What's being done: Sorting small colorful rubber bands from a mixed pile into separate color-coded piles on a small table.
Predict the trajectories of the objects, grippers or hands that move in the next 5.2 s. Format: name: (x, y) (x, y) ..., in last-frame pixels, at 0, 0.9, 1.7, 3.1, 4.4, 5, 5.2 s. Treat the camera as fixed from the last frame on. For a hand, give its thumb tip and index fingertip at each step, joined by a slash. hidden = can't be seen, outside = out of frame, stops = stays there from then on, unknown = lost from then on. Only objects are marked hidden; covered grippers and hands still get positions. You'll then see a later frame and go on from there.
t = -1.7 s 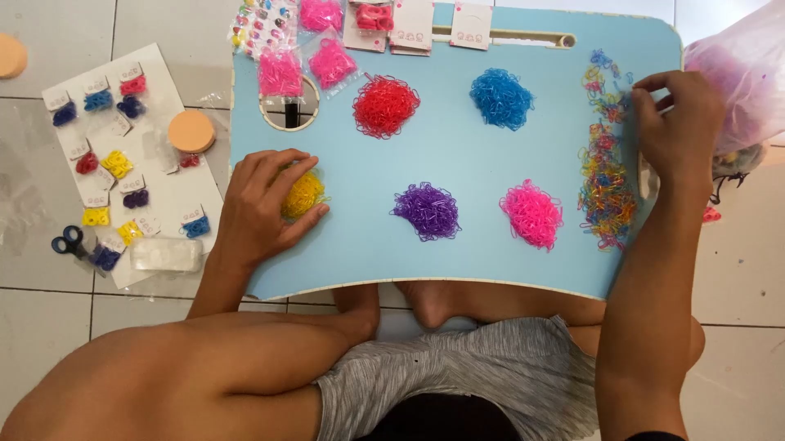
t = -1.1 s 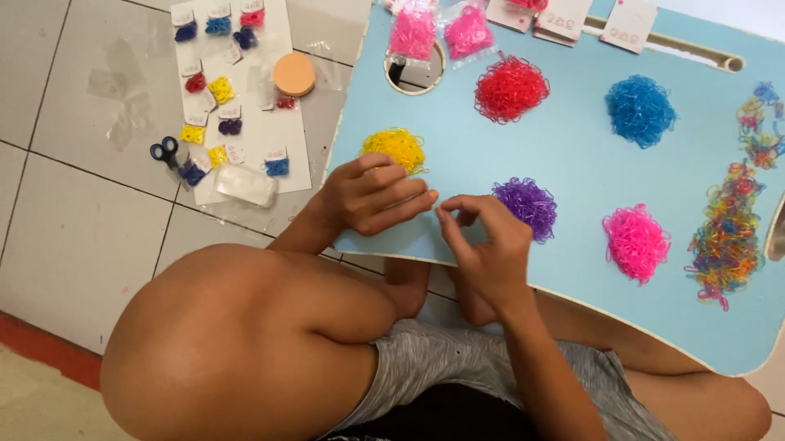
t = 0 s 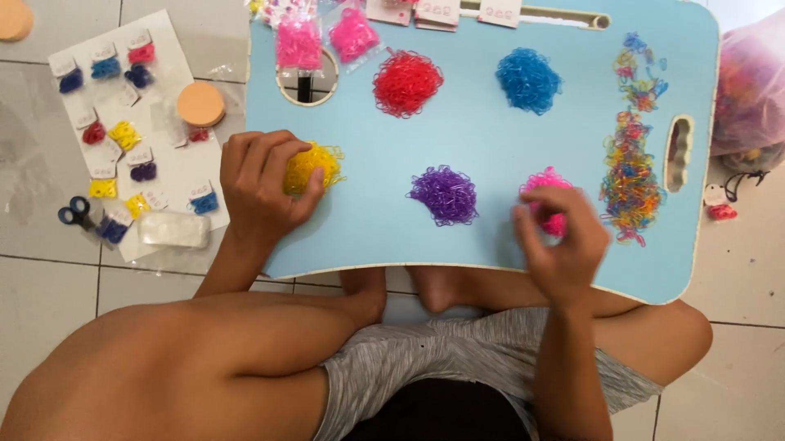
left hand: (323, 164)/(311, 146) (341, 188)/(337, 147) (341, 186)/(336, 144) (336, 190)/(333, 149) (340, 185)/(338, 146) stops
right hand: (519, 200)/(523, 195) (675, 118)/(672, 106) (655, 108)/(662, 107) (421, 73)/(421, 68) (608, 233)/(619, 220) (628, 212)/(632, 209) (647, 207)/(649, 201)

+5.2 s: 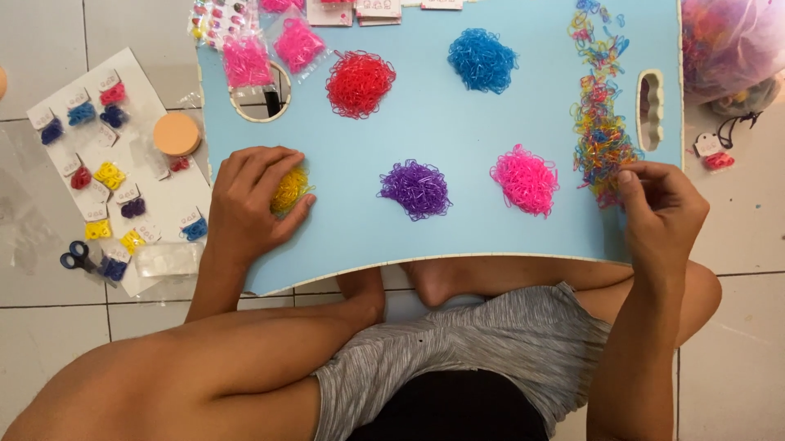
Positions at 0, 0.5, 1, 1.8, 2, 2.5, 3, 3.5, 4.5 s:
right hand: (626, 176)/(628, 169) (643, 160)/(652, 144) (506, 50)/(506, 44) (625, 62)/(629, 50) (599, 51)/(604, 26) (606, 54)/(608, 47) (576, 39)/(581, 38) (556, 111)/(548, 106) (482, 196)/(530, 147)

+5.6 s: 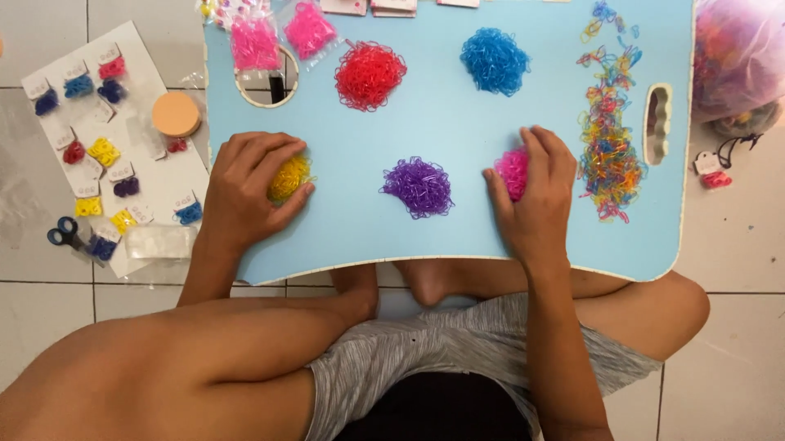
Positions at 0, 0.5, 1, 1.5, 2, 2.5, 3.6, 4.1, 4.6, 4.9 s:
right hand: (486, 169)/(522, 129) (494, 197)/(557, 153) (481, 161)/(495, 138) (482, 164)/(486, 146) (482, 168)/(484, 151) (481, 169)/(489, 145) (625, 44)/(626, 35) (649, 41)/(646, 33) (670, 84)/(683, 50) (640, 246)/(716, 197)

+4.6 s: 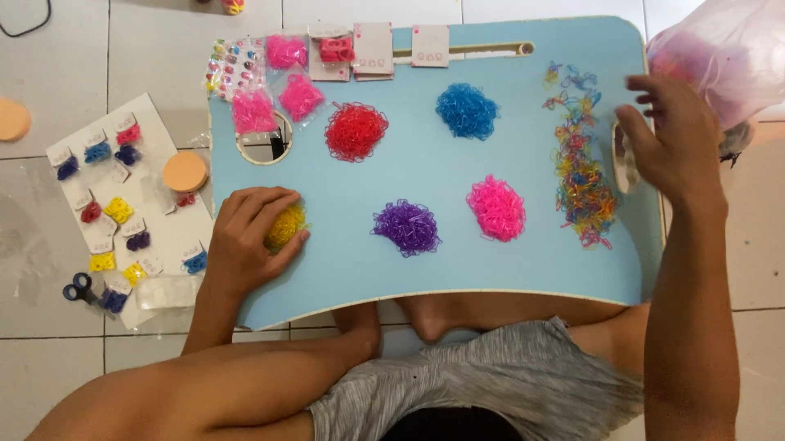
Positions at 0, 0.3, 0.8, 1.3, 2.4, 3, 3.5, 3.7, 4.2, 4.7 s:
mixed-color rubber band pile: (584, 184) (584, 184) (585, 170) (566, 122) (560, 101) stops
left hand: (302, 230)/(295, 195) (304, 224)/(298, 190) (307, 220)/(297, 187) (302, 223)/(295, 190) (303, 224)/(296, 189) (305, 223)/(298, 190) (305, 227)/(276, 165) (299, 225)/(253, 157) (338, 282)/(333, 256) (331, 267)/(335, 267)
right hand: (625, 114)/(632, 85) (616, 263)/(678, 214) (537, 197)/(615, 137) (521, 136)/(592, 81) (663, 72)/(621, 27) (572, 167)/(583, 149) (576, 148)/(585, 149) (587, 151)/(590, 155) (406, 250)/(399, 262) (338, 271)/(333, 269)

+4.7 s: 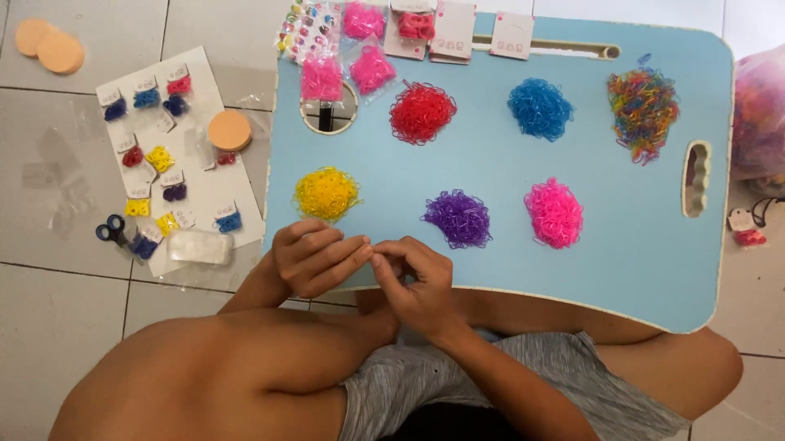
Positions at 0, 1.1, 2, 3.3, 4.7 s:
small dark pink rubber band: hidden (636, 146) (632, 167) (632, 167) (640, 181)
left hand: (368, 248)/(372, 248) (312, 184)/(312, 177) (310, 187)/(308, 176) (328, 190)/(313, 159) (328, 190)/(313, 160)
right hand: (375, 252)/(370, 250) (645, 157)/(647, 159) (629, 192)/(638, 190) (638, 174)/(657, 157) (645, 186)/(649, 177)

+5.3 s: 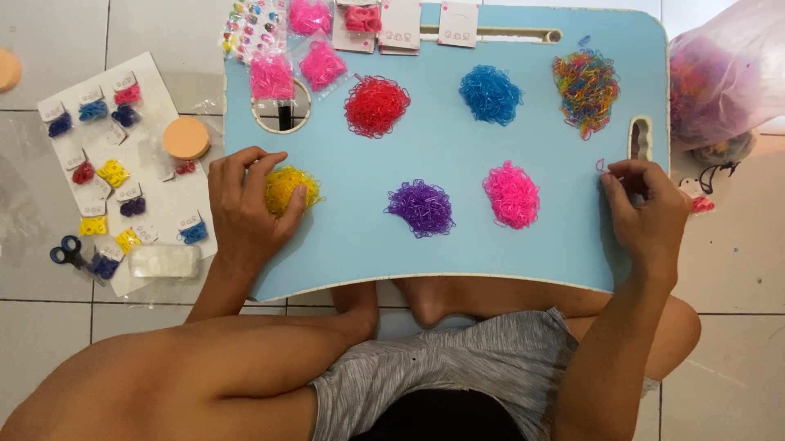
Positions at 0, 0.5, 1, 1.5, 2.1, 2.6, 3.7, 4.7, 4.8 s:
small blue rubber band: hidden (603, 187) (599, 189) (545, 137) hidden hidden hidden hidden hidden
small red rubber band: hidden (604, 184) (604, 172) (604, 172) (604, 172) (602, 173) (381, 95) hidden hidden
right hand: (607, 180)/(616, 169) (601, 199)/(618, 184) (597, 197)/(619, 186) (542, 141)/(546, 141) (628, 140)/(628, 130) (604, 180)/(609, 176) (387, 96)/(389, 96) (611, 193)/(616, 183) (593, 192)/(601, 179)

